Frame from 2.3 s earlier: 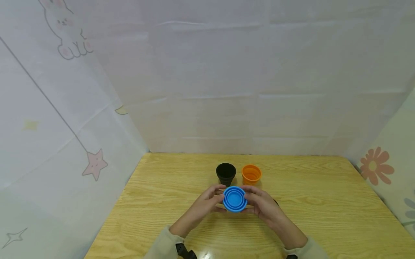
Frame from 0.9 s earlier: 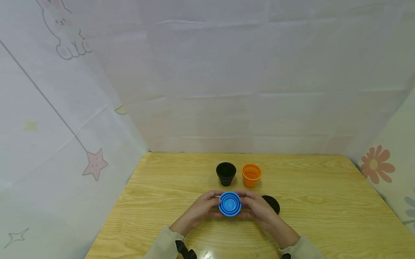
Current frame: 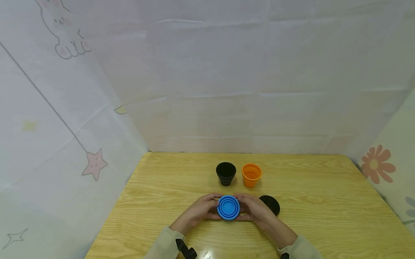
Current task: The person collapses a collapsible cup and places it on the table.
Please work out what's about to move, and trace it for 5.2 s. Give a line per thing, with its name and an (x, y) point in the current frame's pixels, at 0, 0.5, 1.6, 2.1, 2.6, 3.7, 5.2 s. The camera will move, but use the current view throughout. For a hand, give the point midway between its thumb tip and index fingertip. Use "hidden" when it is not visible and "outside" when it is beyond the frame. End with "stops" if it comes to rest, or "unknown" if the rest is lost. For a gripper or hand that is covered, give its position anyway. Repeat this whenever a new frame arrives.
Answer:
orange collapsible cup: (252, 175) (252, 175) (252, 175) (252, 175) (252, 175) (253, 177) (244, 197)
left hand: (218, 200) (218, 202) (218, 192) (229, 185) (239, 180) (243, 177) (233, 185)
right hand: (230, 197) (228, 197) (237, 192) (248, 182) (252, 176) (253, 179) (242, 185)

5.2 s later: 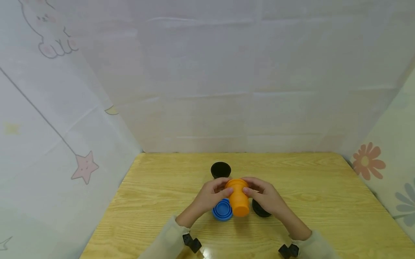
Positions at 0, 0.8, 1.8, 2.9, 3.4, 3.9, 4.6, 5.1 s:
left hand: (228, 185) (227, 192) stops
right hand: (237, 185) (234, 191) (238, 191) (238, 190) (238, 191) (238, 191) (237, 192) (236, 196)

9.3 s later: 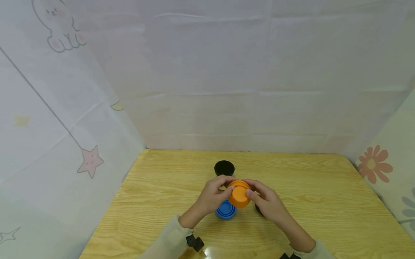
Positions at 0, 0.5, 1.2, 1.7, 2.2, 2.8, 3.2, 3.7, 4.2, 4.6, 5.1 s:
orange collapsible cup: (239, 194) (240, 196) (237, 186) (240, 189) (239, 185) (237, 187) (238, 188) (238, 197) (241, 200) stops

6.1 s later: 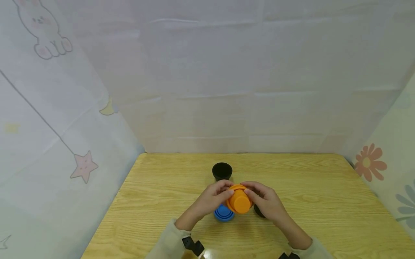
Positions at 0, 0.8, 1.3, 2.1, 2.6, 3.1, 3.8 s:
orange collapsible cup: (239, 199) (238, 202) (239, 198) (238, 194) (238, 194) (237, 187) (235, 187)
left hand: (230, 190) (231, 195) (231, 191) (231, 188) (231, 186) (228, 181) (227, 185)

